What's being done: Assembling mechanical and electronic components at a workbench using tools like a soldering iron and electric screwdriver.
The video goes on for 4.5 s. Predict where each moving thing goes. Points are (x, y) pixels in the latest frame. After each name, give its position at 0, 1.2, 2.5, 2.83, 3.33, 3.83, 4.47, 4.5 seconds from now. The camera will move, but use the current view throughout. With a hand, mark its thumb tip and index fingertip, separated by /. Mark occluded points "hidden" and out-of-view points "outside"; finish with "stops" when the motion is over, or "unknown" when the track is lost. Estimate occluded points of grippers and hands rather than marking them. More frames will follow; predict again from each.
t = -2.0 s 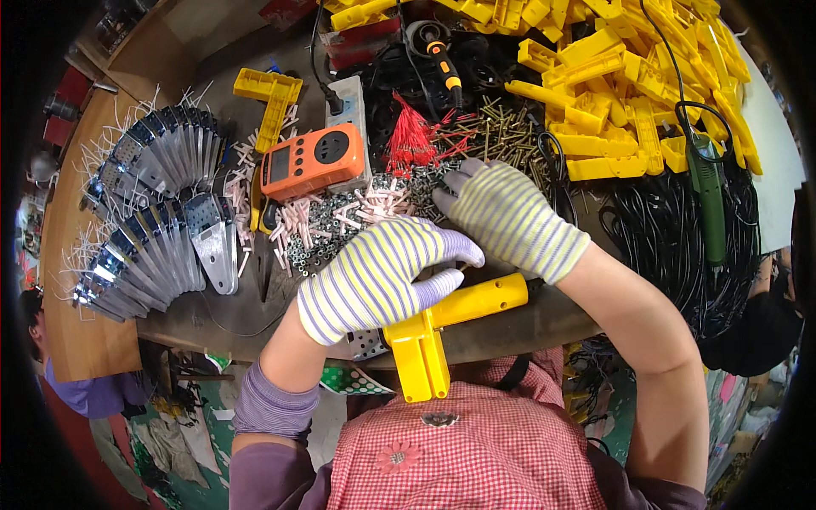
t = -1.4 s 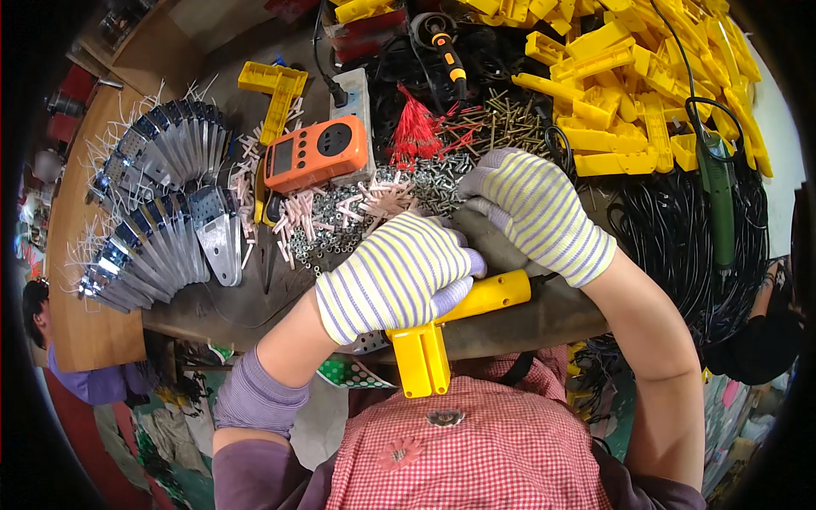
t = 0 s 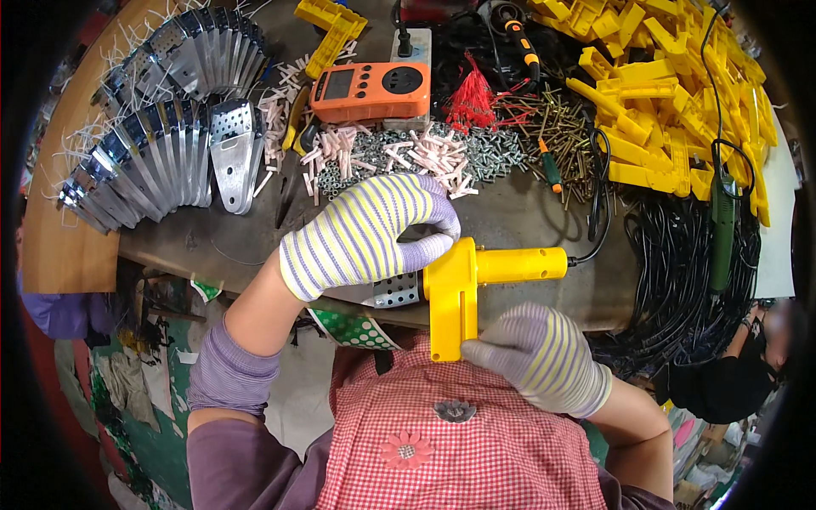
green electric screwdriver: (724, 232) (724, 232) (722, 224) (755, 254) (700, 232) (685, 239) (696, 270) (687, 264)
left hand: (439, 247)/(446, 229) (436, 277)/(466, 267) (521, 285)/(529, 258) (525, 288)/(524, 248) (527, 285)/(507, 266) (519, 286)/(513, 247) (516, 278)/(524, 242) (515, 274)/(522, 242)
right hand: (488, 371)/(473, 348) (546, 334)/(555, 304) (713, 261)/(743, 222) (761, 268)/(737, 185) (660, 239)/(604, 214) (572, 227)/(575, 206) (592, 234)/(601, 207) (592, 231)/(602, 204)

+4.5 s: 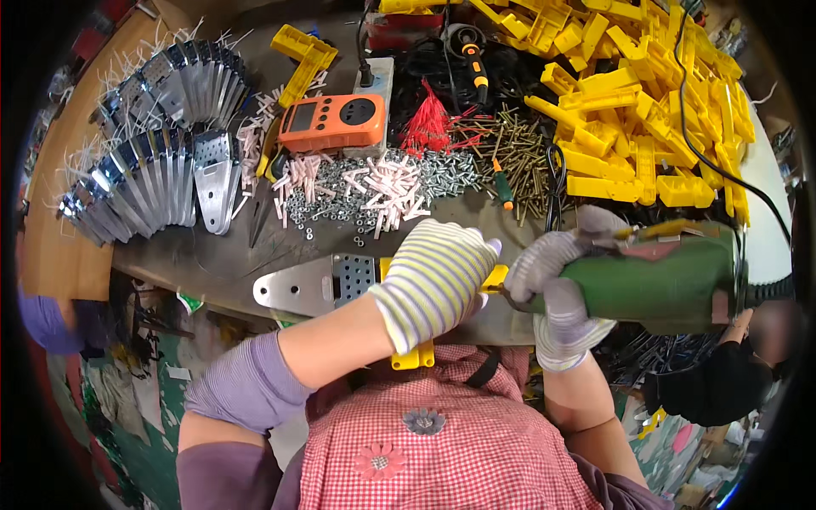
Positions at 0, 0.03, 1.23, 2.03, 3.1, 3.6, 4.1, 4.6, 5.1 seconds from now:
yellow pipe-welding tool with metal heating plate: (405, 286) (407, 284) (439, 266) (444, 267) (438, 313) (435, 311) (440, 311) (433, 309) (428, 310)
green electric screwdriver: (650, 278) (640, 274) (260, 486) (163, 436) (130, 286) (157, 179) (275, 139) (594, 241) (575, 235)
left hand: (472, 295)/(479, 260) (471, 291)/(477, 260) (503, 275)/(490, 248) (504, 265)/(496, 241) (408, 348)/(410, 268) (413, 346)/(404, 265) (418, 347)/(408, 266) (407, 348)/(394, 270) (402, 347)/(391, 272)
right hand: (536, 249)/(547, 221) (536, 246)/(549, 219) (469, 430)/(471, 350) (430, 478)/(429, 391) (457, 268)/(467, 211) (418, 297)/(437, 218) (529, 287)/(508, 174) (677, 234)/(649, 213) (656, 231)/(622, 216)

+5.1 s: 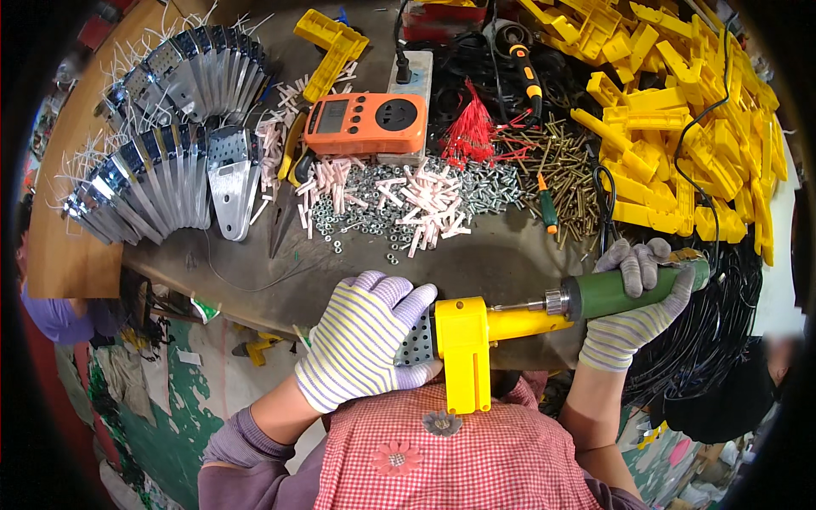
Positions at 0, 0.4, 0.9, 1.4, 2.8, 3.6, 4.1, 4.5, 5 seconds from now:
green electric screwdriver: (631, 289) (621, 289) (620, 293) (621, 291) (622, 291) (626, 334) (616, 333) stops
left hand: (432, 367)/(424, 289) (405, 323)/(405, 272) (393, 265)/(387, 259) (420, 331)/(412, 316) (417, 330)/(416, 310) (384, 275)/(384, 273) (416, 354)/(402, 354) (423, 358)/(415, 344) (420, 358)/(419, 341)
right hand: (693, 269)/(664, 252) (686, 268)/(658, 248) (683, 272)/(657, 250) (688, 271)/(662, 257) (687, 273)/(663, 255) (686, 326)/(668, 300) (681, 317)/(655, 309) (682, 317)/(657, 305) (681, 314)/(656, 300)

